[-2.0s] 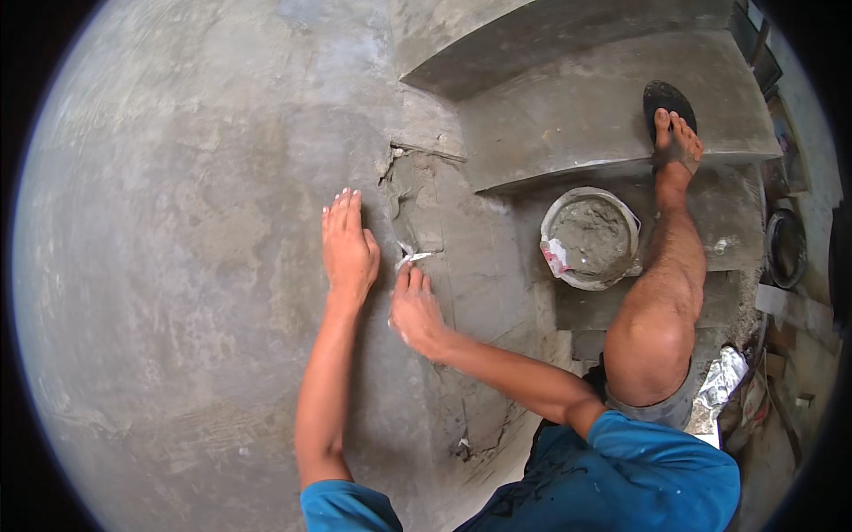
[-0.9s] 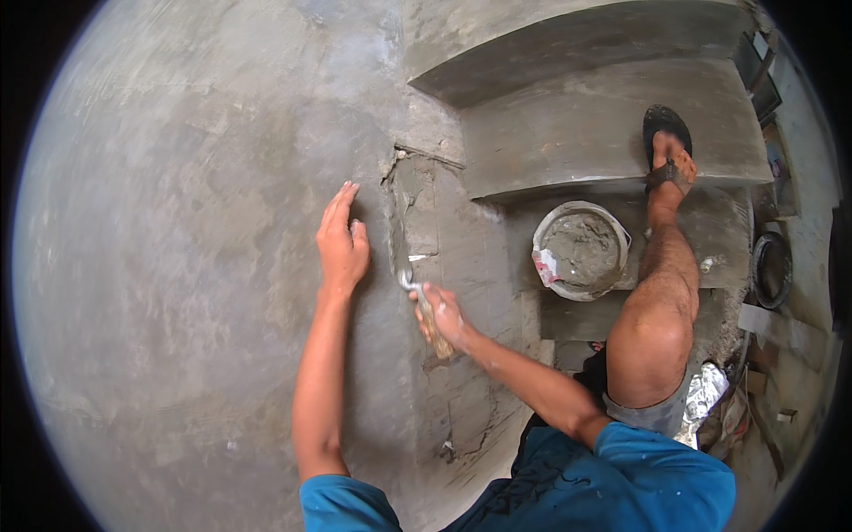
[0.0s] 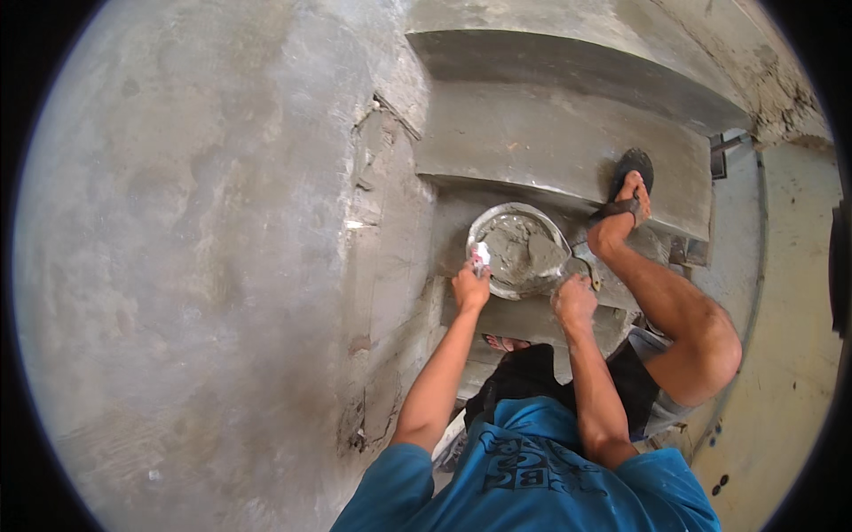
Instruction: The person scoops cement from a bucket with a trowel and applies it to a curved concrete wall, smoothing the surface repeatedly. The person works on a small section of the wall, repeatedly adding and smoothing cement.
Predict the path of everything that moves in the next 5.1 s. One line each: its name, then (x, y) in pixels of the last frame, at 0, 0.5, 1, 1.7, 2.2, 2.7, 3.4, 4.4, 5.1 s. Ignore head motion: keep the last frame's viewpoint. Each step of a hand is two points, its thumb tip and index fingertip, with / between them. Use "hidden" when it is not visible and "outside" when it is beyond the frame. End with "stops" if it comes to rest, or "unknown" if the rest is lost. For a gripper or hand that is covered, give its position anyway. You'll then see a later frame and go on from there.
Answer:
metal trowel with wooden handle: (551, 259) (542, 273) (526, 274) (524, 251) (428, 214) (349, 209) (375, 210) (363, 184) (367, 173)
left hand: (486, 268)/(474, 259) (484, 272)/(481, 267) (487, 273)/(485, 265) (479, 274)/(475, 265) (346, 188)/(353, 155) (312, 173)/(324, 132) (313, 174)/(324, 134) (308, 169)/(320, 130) (311, 173)/(321, 137)
right hand: (556, 297)/(572, 284) (546, 290)/(561, 273) (532, 283)/(541, 273) (532, 282)/(538, 281) (438, 239)/(455, 228) (355, 257)/(366, 238) (380, 251)/(389, 243) (363, 232)/(376, 223) (375, 217)/(385, 204)

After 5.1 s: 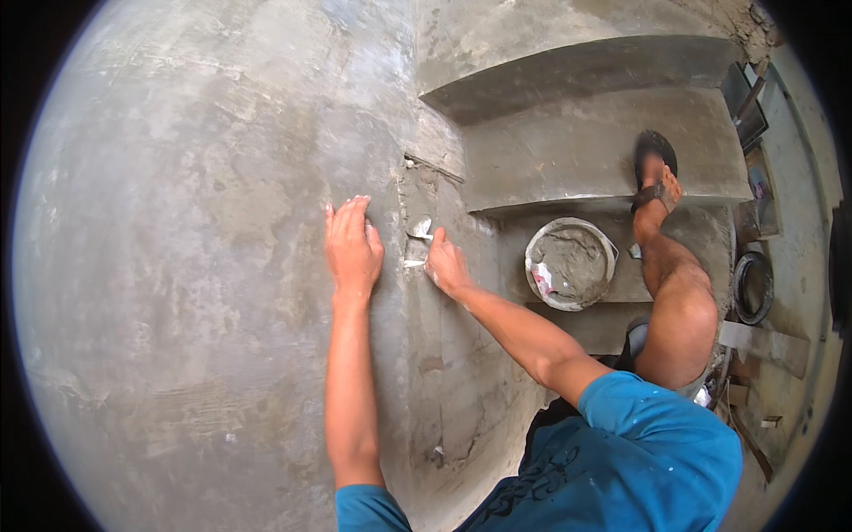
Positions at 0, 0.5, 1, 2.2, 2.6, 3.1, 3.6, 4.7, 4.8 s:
metal trowel with wooden handle: (421, 219) (454, 285) (592, 294) (571, 261) (481, 219) (412, 208) (432, 208) (598, 265) (605, 271)
left hand: (364, 227)/(365, 199) (366, 222)/(366, 195) (519, 291)/(509, 292) (553, 282)/(551, 278) (429, 243)/(421, 222) (329, 217)/(328, 194) (329, 216)/(329, 194) (561, 283)/(546, 281) (564, 281)/(553, 278)
right hand: (435, 255)/(441, 243) (460, 316)/(470, 305) (589, 302)/(605, 296) (588, 288)/(597, 280) (493, 254)/(509, 243) (412, 235)/(429, 237) (437, 236)/(451, 232) (616, 296)/(627, 283) (624, 296)/(632, 283)

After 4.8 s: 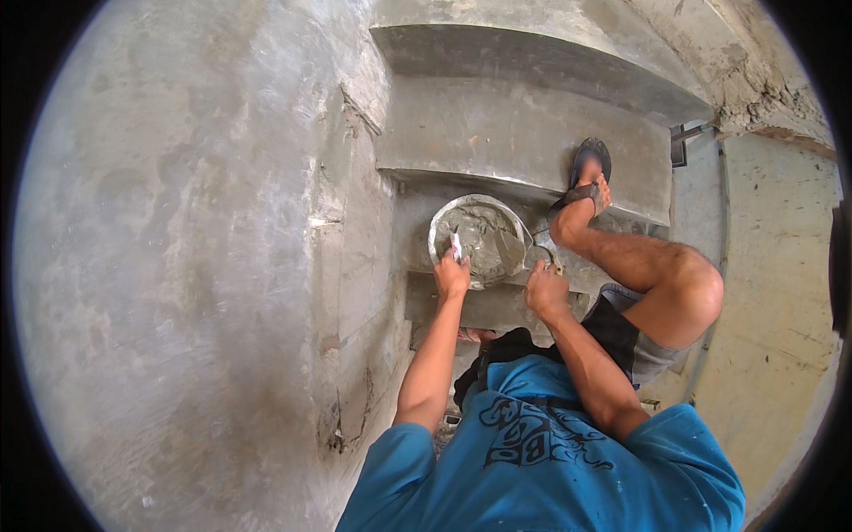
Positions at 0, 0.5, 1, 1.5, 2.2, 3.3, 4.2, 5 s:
metal trowel with wooden handle: (514, 255) (490, 269) (501, 263) (483, 262) (458, 223) (359, 143) (323, 157) (358, 189)
left hand: (466, 257)/(453, 252) (464, 256)/(460, 249) (451, 261)/(446, 253) (454, 251)/(447, 243) (409, 244)/(395, 226) (273, 116)/(276, 83) (274, 106)/(278, 76) (274, 109)/(280, 77)
right hand: (531, 282)/(540, 272) (503, 288)/(509, 280) (509, 277)/(518, 266) (494, 276)/(502, 269) (471, 254)/(477, 245) (356, 166)/(368, 169) (325, 190)/(343, 189) (358, 211)/(364, 211)

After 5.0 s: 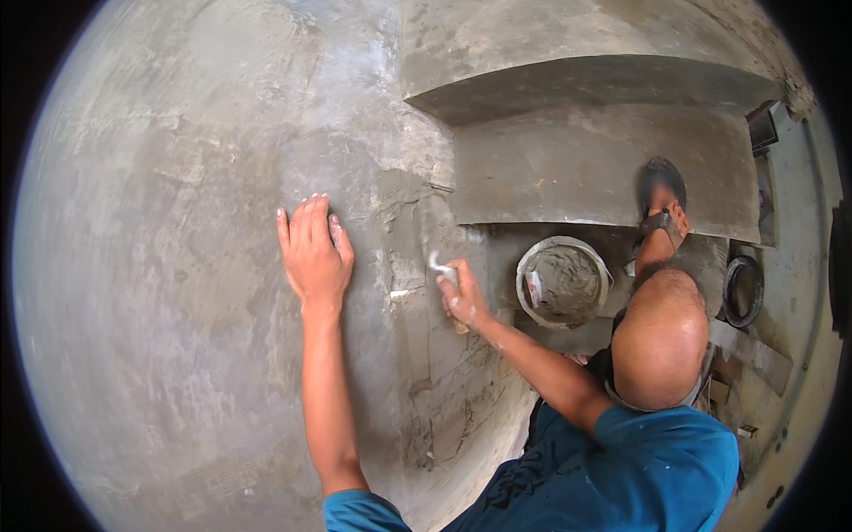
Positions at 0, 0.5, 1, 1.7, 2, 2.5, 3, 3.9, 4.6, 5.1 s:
metal trowel with wooden handle: (435, 253) (436, 249) (481, 295) (601, 301) (605, 303) (579, 307) (576, 306) (467, 309) (450, 343) (403, 320)
left hand: (329, 223)/(323, 198) (328, 223)/(323, 198) (338, 218)/(330, 198) (548, 289)/(543, 291) (544, 303)/(540, 304) (542, 302)/(538, 301) (541, 304)/(539, 303) (409, 367)/(400, 356) (363, 408)/(358, 402) (379, 407)/(373, 401)
right hand: (437, 275)/(445, 270) (442, 266)/(453, 272) (487, 320)/(499, 319) (609, 318)/(626, 311) (611, 316)/(620, 316) (585, 319)/(599, 319) (582, 322)/(592, 317) (483, 336)/(497, 323) (443, 360)/(460, 355) (412, 350)/(427, 346)

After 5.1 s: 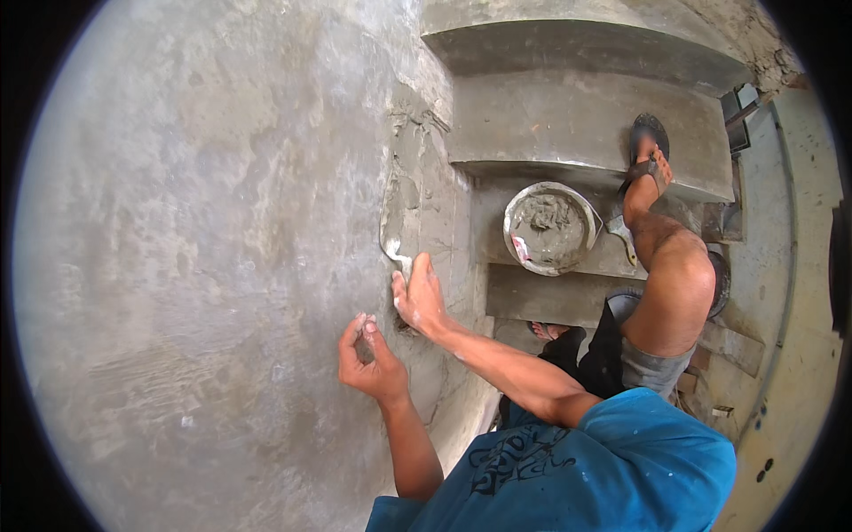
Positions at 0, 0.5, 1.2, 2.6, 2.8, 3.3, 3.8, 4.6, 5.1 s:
metal trowel with wooden handle: (393, 241) (406, 240) (423, 236) (546, 225) (583, 268) (564, 250) (548, 245) (435, 234) (390, 264)
left hand: (366, 326)/(359, 318) (371, 322)/(365, 314) (367, 202)/(357, 165) (495, 244)/(481, 246) (524, 243)/(514, 242) (528, 232)/(522, 229) (527, 236)/(526, 230) (340, 189)/(340, 159) (317, 208)/(315, 184)
right hand: (399, 276)/(417, 271) (418, 277)/(435, 272) (423, 264)/(440, 259) (531, 262)/(550, 256) (576, 274)/(592, 275) (571, 267)/(582, 270) (557, 264)/(564, 270) (449, 257)/(465, 249) (409, 295)/(421, 282)

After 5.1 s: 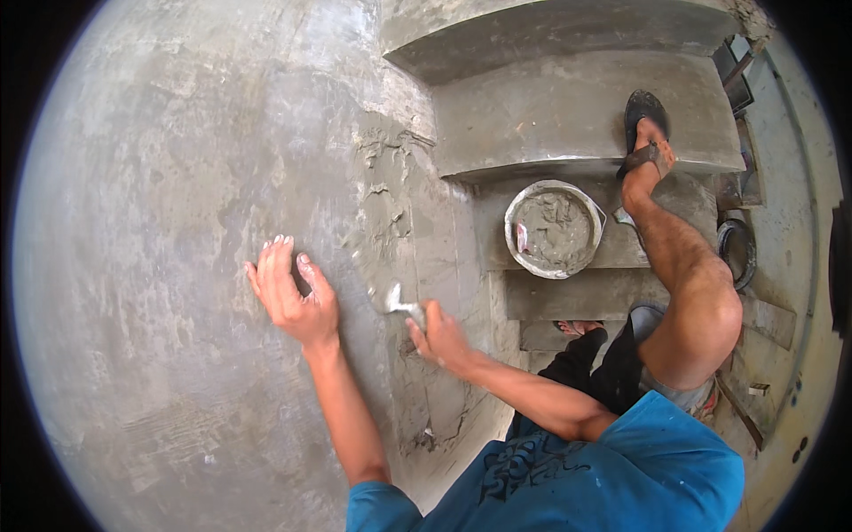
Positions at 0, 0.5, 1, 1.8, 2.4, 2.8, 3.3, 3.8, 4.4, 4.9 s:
metal trowel with wooden handle: (389, 293) (405, 238) (431, 302) (385, 296) (398, 165) (394, 245) (428, 280) (442, 302) (461, 251) (568, 238)
left hand: (296, 261)/(289, 239) (304, 261)/(296, 241) (304, 259)/(298, 239) (305, 255)/(298, 236) (308, 257)/(302, 239) (308, 255)/(303, 239) (309, 255)/(303, 239) (308, 298)/(303, 282) (306, 292)/(300, 279) (533, 241)/(517, 235)
right hand: (411, 321)/(422, 306) (412, 261)/(425, 262) (439, 320)/(447, 324) (403, 309)/(417, 306) (412, 176)/(425, 187) (415, 253)/(429, 250) (449, 301)/(458, 301) (451, 319)/(460, 322) (461, 286)/(468, 281) (574, 276)/(573, 275)

